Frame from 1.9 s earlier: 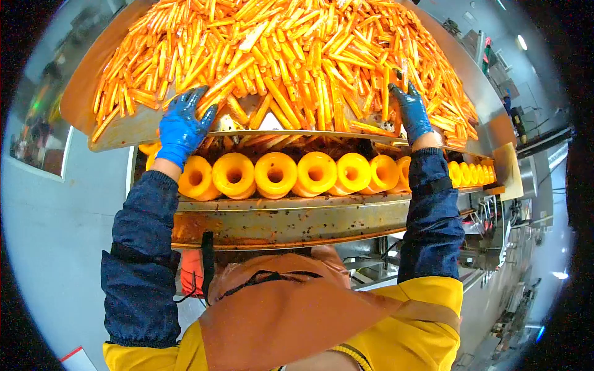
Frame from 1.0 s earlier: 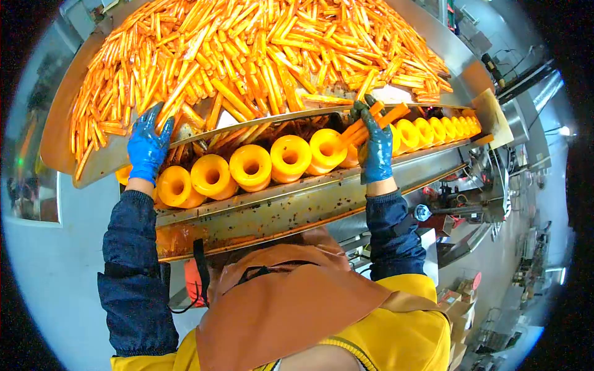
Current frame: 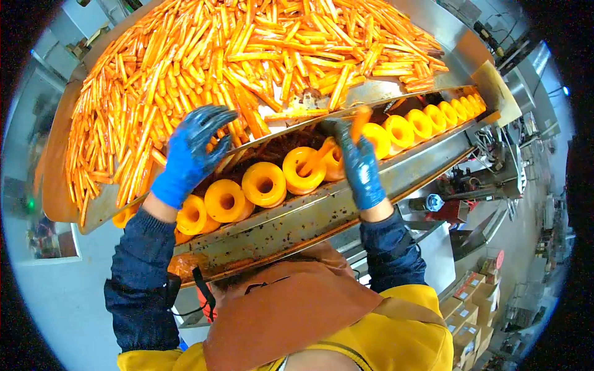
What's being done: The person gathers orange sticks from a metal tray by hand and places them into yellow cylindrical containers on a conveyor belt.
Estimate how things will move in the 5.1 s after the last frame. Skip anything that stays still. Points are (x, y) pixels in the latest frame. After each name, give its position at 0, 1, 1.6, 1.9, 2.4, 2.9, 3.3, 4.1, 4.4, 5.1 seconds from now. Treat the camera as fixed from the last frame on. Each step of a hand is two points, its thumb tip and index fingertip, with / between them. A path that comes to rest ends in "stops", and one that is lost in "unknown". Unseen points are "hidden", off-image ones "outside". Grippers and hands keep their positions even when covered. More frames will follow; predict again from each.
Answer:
bunch of orange sticks: hidden (351, 112) (326, 150) (264, 183) (273, 166) hidden hidden hidden hidden hidden
bunch of orange sticks: hidden (229, 99) (228, 175) (217, 207) hidden hidden hidden hidden hidden hidden
bunch of orange sticks: hidden hidden hidden hidden hidden (297, 105) (256, 112) (301, 149) (308, 143) (296, 161)
left hand: (227, 138)/(235, 114) (235, 106)/(235, 94) (210, 201)/(209, 183) (219, 218)/(219, 202) (193, 177)/(191, 156) (144, 169)/(140, 156) (132, 172)/(126, 162) stops
right hand: (336, 132)/(332, 124) (346, 117)/(350, 106) (307, 162)/(315, 139) (259, 188)/(261, 170) (248, 183)/(251, 178) (297, 109)/(291, 101) (218, 123)/(241, 102) (264, 168)/(267, 157) (270, 156)/(279, 156) (255, 162)/(255, 151)

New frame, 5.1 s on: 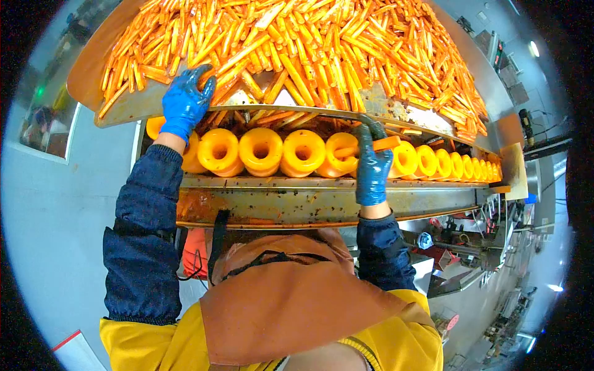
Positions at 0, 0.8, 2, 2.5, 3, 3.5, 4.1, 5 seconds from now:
bunch of orange sticks: (368, 147) (332, 149) hidden hidden hidden hidden hidden hidden
bunch of orange sticks: hidden (354, 56) (426, 144) (379, 132) (353, 162) (400, 145) hidden hidden
left hand: (212, 79)/(207, 67) (212, 79)/(206, 68) (360, 121)/(368, 104) (208, 81)/(209, 67) unknown
right hand: (359, 128)/(360, 120) (352, 67)/(359, 66) (416, 135)/(414, 129) (367, 133)/(371, 131) (367, 173)/(366, 155) (407, 157)/(408, 141) (400, 106)/(398, 99) (435, 112)/(440, 106)

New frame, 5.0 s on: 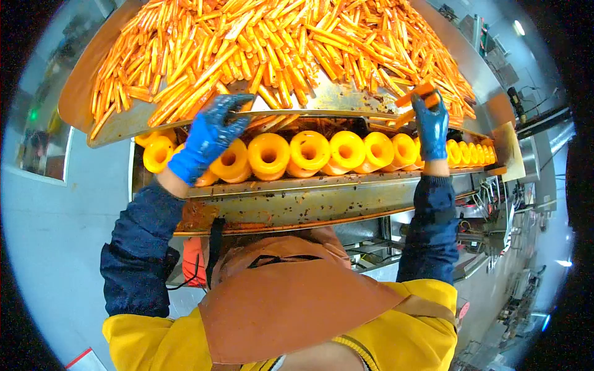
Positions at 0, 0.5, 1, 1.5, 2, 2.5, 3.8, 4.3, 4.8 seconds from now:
bunch of orange sticks: (415, 102) (328, 134) hidden hidden hidden hidden hidden hidden hidden
bunch of orange sticks: hidden hidden hidden (376, 90) (365, 81) (376, 135) hidden hidden hidden
bunch of orange sticks: hidden hidden hidden hidden hidden hidden (365, 111) (359, 149) hidden
left hand: (247, 119)/(247, 98) (182, 107)/(181, 92) (187, 97)/(186, 84) (186, 97)/(184, 86) stops
right hand: (411, 98)/(416, 92) (324, 123)/(326, 117) (375, 68)/(384, 68) (386, 95)/(379, 79) (370, 88)/(371, 78) (362, 130)/(368, 126) (374, 135)/(373, 128) (370, 156)/(365, 142) (356, 86)/(360, 83)

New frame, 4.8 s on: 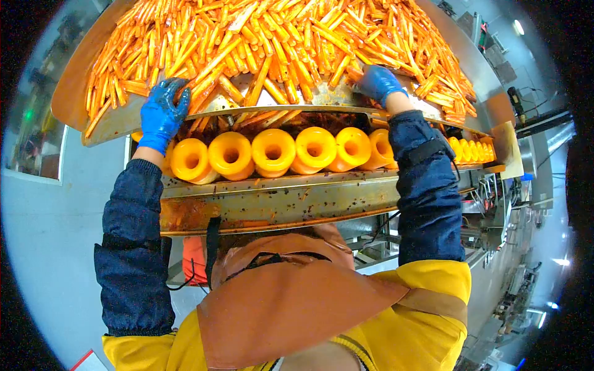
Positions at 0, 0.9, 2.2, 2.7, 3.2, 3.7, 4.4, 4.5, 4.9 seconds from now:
bunch of orange sticks: (356, 73) (378, 137) hidden hidden hidden hidden hidden hidden hidden
bunch of orange sticks: hidden hidden hidden (367, 69) (420, 135) hidden hidden hidden hidden
bunch of orange sticks: hidden hidden hidden hidden hidden hidden (356, 66) (365, 71) (421, 91)
bunch of orange sticks: hidden hidden hidden hidden hidden hidden (309, 56) (298, 55) (280, 34)
left hand: (186, 91)/(183, 82) (185, 91)/(183, 81) (186, 92)/(184, 81) (185, 90)/(184, 80) (185, 91)/(184, 81) (185, 92)/(185, 78) (307, 70)/(314, 51) (295, 65)/(309, 51) (280, 24)/(280, 14)
right hand: (363, 82)/(366, 79) (367, 133)/(367, 125) (363, 82)/(368, 75) (358, 69)/(366, 64) (426, 140)/(428, 137) (369, 132)/(375, 126) (358, 71)/(355, 54) (366, 77)/(363, 62) (428, 99)/(424, 92)

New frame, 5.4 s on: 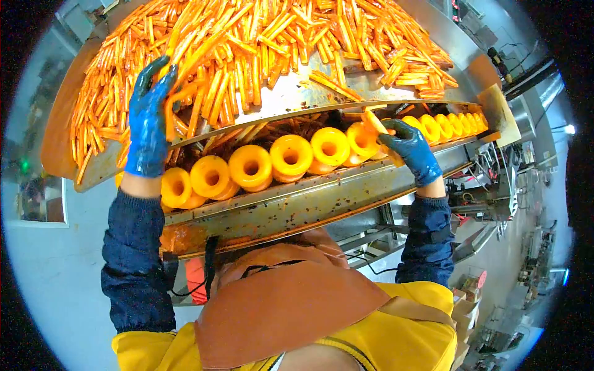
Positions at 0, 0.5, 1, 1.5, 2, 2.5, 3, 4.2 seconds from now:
bunch of orange sticks: (381, 133) (344, 134) (330, 122) hidden hidden hidden hidden hidden
bunch of orange sticks: (181, 83) (173, 115) (195, 76) (182, 73) (212, 66) (195, 72) (204, 115) (308, 158)
bunch of orange sticks: hidden hidden hidden hidden hidden (380, 78) (330, 137) hidden
left hand: (170, 77)/(168, 61) (158, 135)/(158, 112) (187, 69)/(185, 44) (170, 65)/(165, 54) (237, 95)/(228, 72) (196, 64)/(189, 44) (214, 131)/(210, 102) (310, 149)/(314, 131)
right hand: (380, 137)/(380, 125) (349, 142)/(350, 136) (341, 131)/(341, 117) (333, 81)/(338, 78) (332, 64)/(337, 59) (378, 72)/(377, 66) (323, 140)/(334, 122) (305, 154)/(308, 131)

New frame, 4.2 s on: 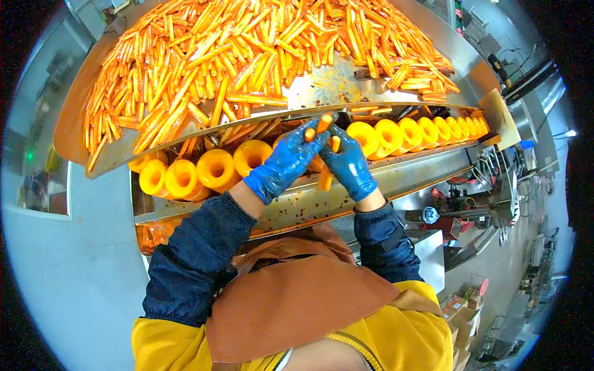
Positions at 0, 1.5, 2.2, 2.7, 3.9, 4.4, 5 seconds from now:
bunch of orange sticks: hidden (241, 59) (244, 134) (270, 121) (233, 141) (204, 144) hidden
left hand: (325, 138)/(329, 123) (247, 59)/(239, 56) (256, 141)/(253, 124) (288, 135)/(288, 127) (250, 145)/(255, 134) (225, 152)/(225, 136) (166, 118)/(161, 104)
right hand: (320, 146)/(322, 125) (290, 85)/(293, 68) (294, 135)/(302, 117) (347, 123)/(343, 119) (273, 151)/(276, 140) (297, 144)/(303, 130) (278, 71)/(264, 62)

